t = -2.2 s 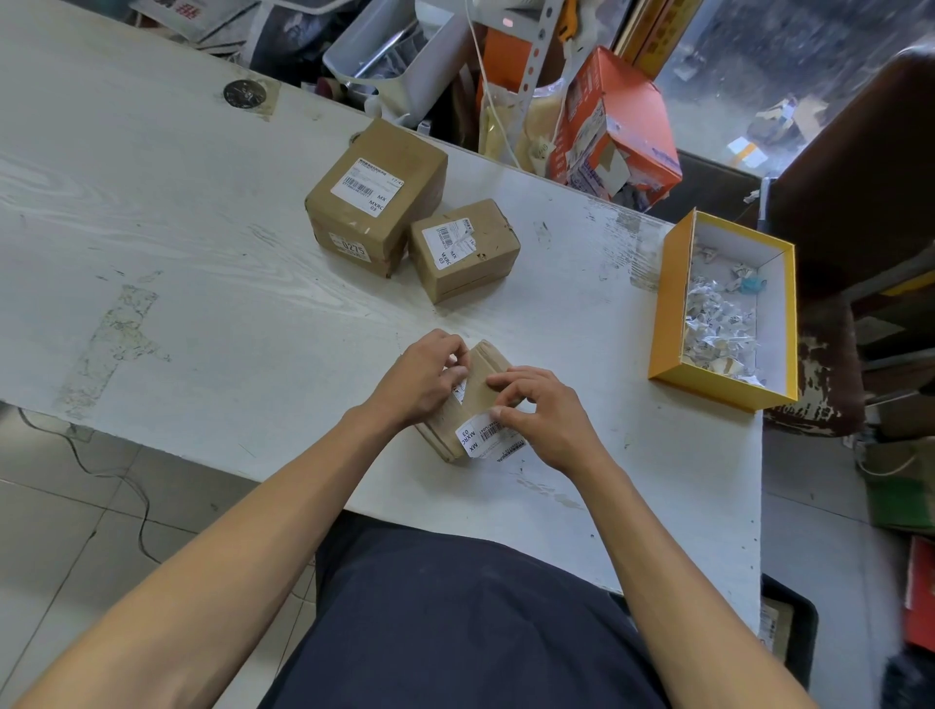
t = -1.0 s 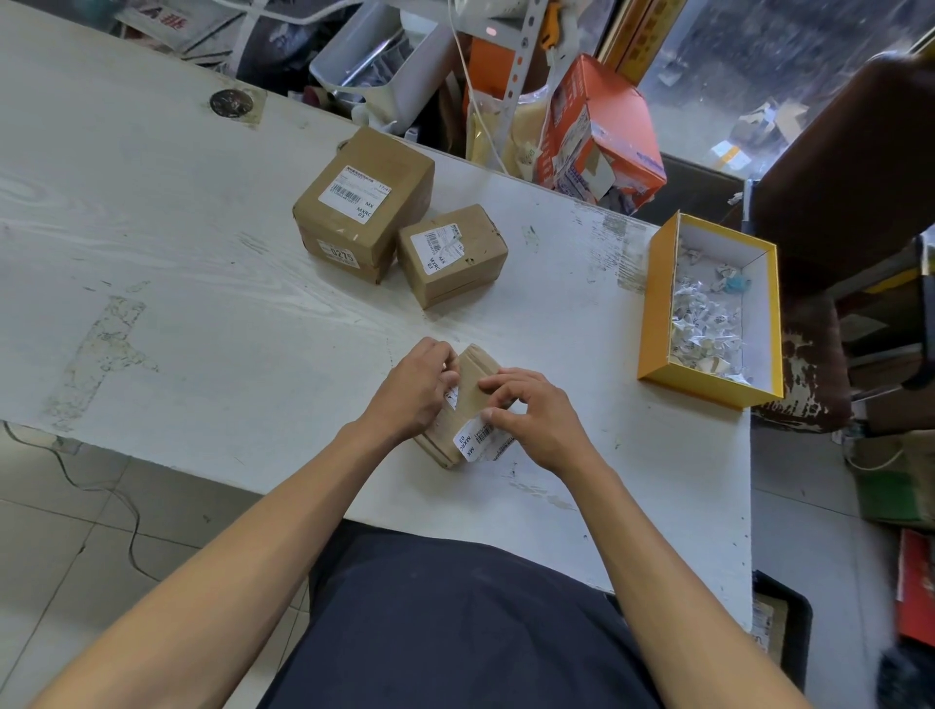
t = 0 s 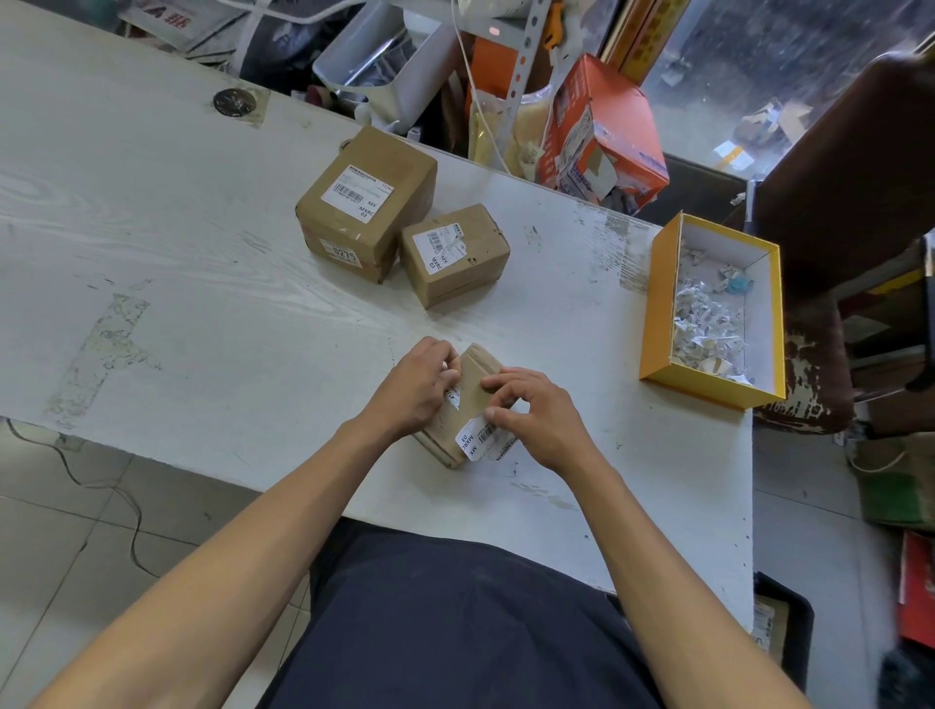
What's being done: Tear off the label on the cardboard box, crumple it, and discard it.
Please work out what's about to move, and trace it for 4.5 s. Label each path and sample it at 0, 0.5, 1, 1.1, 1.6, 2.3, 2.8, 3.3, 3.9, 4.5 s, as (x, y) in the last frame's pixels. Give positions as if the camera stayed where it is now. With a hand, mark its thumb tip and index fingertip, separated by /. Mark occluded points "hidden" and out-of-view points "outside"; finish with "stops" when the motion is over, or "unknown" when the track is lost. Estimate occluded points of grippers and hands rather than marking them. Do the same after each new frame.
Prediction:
left hand: (453, 370)/(454, 377) (453, 369)/(455, 375) (453, 368)/(454, 375) (453, 367)/(454, 375) (452, 367)/(453, 374) (451, 369)/(452, 379) (453, 370)/(454, 380) (466, 407)/(459, 391) (465, 403)/(465, 387) (462, 399)/(467, 395)

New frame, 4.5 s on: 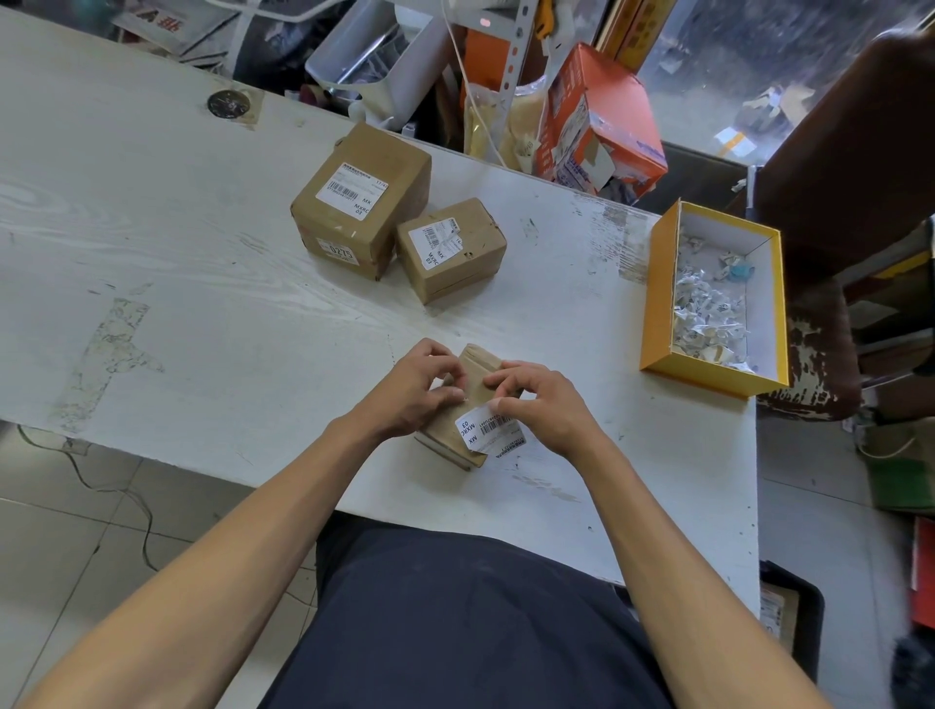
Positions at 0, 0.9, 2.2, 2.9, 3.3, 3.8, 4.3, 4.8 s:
small light brown cardboard box: (463, 408) (464, 409) (487, 431) (496, 424) (494, 433) stops
white barcode label: (488, 430) (490, 429) hidden (544, 310) (529, 321) (531, 317) (511, 346) (516, 325)
left hand: (461, 394)/(466, 390) (444, 372)/(442, 377) (502, 388)/(499, 355) (502, 437)/(507, 342) (510, 369)/(520, 331) (515, 306)/(514, 300) (510, 320)/(513, 303) (519, 329)/(516, 323)
right hand: (496, 407)/(497, 411) (498, 406)/(496, 408) (507, 401)/(551, 339) (492, 451)/(544, 336) (525, 374)/(542, 329) (544, 286)/(538, 293) (510, 319)/(516, 323) (531, 309)/(532, 311)

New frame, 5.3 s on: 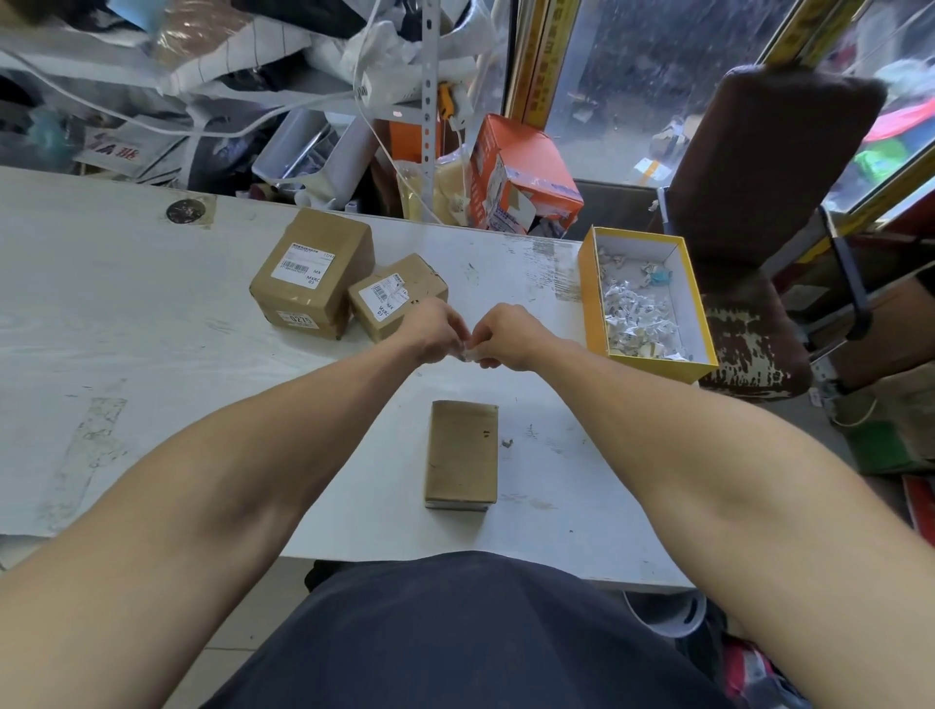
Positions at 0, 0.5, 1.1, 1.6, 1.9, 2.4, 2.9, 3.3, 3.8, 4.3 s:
white barcode label: (467, 352) (463, 342) (465, 340) (463, 339) (461, 336) (465, 328) (472, 341) (505, 329) (671, 286) hidden
left hand: (464, 356)/(467, 345) (461, 344)/(458, 330) (460, 343)/(461, 330) (463, 340)/(460, 341) (461, 335)/(454, 342) (463, 319)/(455, 335) (469, 336)/(462, 342) (497, 328)/(496, 325) (626, 270)/(628, 260) (693, 210)/(684, 211)
right hand: (470, 353)/(473, 352) (463, 347)/(474, 350) (464, 346)/(475, 346) (466, 332)/(473, 319) (470, 336)/(466, 339) (475, 328)/(472, 345) (482, 347)/(482, 360) (509, 327)/(518, 348) (676, 289)/(669, 276) (713, 244)/(706, 232)

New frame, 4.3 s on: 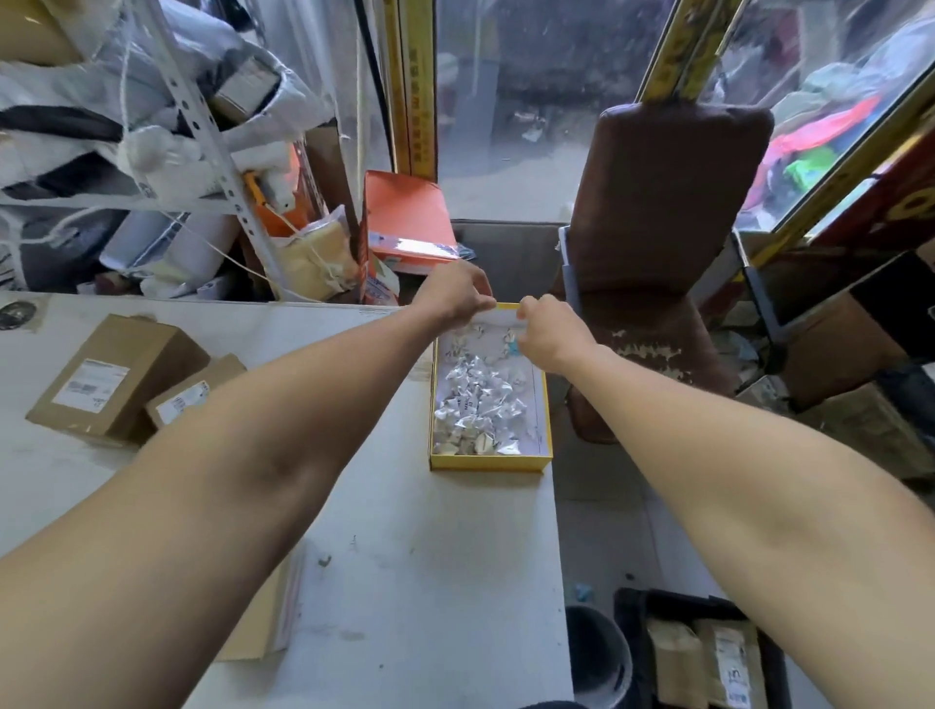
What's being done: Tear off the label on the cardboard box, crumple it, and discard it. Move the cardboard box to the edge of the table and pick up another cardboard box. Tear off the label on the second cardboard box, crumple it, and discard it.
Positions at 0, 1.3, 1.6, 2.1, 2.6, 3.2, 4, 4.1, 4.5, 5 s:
small light brown cardboard box: (267, 614) (237, 605) (243, 588) (295, 350) (318, 342) stops
small brown cardboard box with white label: (194, 393) (194, 393) (194, 393) (194, 393) (194, 393) (218, 426) (141, 566) (142, 581) (150, 594) (146, 593)
left hand: (492, 302)/(487, 302) outside/(203, 557) (188, 680)/(194, 546) (262, 393)/(253, 310) (297, 373)/(287, 308) (203, 466)/(198, 379) (85, 656)/(111, 521) (90, 677)/(106, 535) (94, 684)/(108, 545) (88, 677)/(111, 544)
right hand: (524, 333)/(524, 317) (170, 692)/(237, 570) (206, 664)/(236, 556) (288, 389)/(298, 320) (299, 372)/(328, 322) (205, 460)/(248, 402) (76, 625)/(144, 538) (96, 624)/(148, 550) (105, 632)/(146, 576) (135, 608)/(143, 597)

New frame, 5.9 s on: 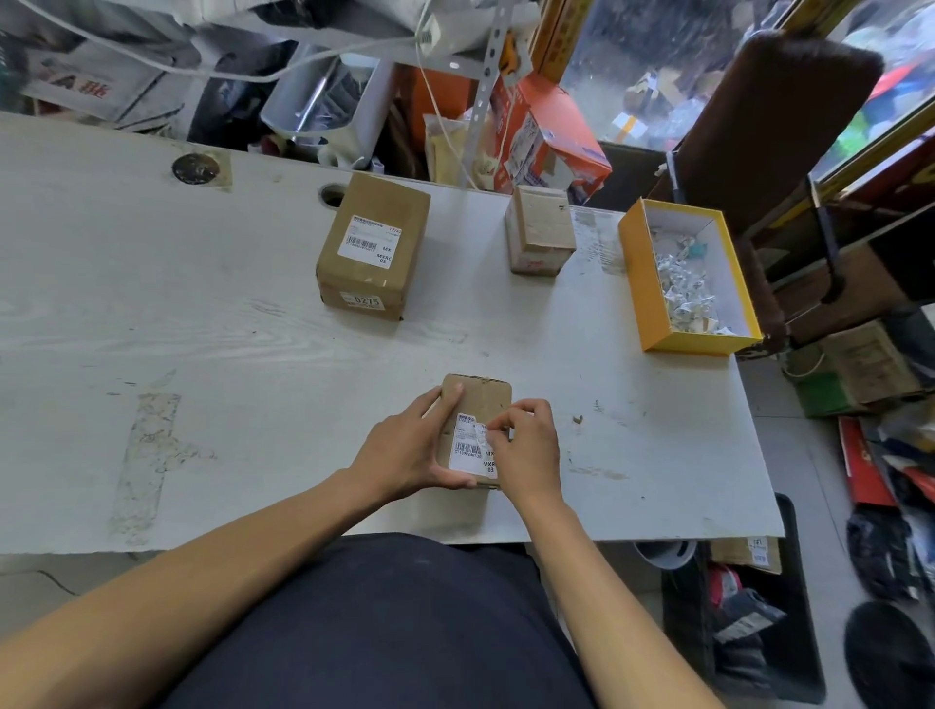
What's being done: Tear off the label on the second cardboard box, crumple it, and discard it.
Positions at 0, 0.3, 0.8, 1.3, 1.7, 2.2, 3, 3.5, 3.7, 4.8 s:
small brown cardboard box with white label: (473, 428) (472, 429) (480, 424) (455, 419) (448, 415) stops
left hand: (474, 482)/(457, 380) (474, 484)/(457, 381) (501, 485)/(462, 377) (489, 473)/(430, 378) (484, 470)/(426, 378) stops
right hand: (496, 431)/(487, 429) (491, 431)/(489, 429) (497, 430)/(492, 428) (473, 422)/(470, 412) (468, 414)/(464, 410) (468, 416)/(465, 414) (467, 409)/(464, 413) (463, 414)/(460, 410) (467, 412)/(465, 416) (464, 416)/(470, 416)

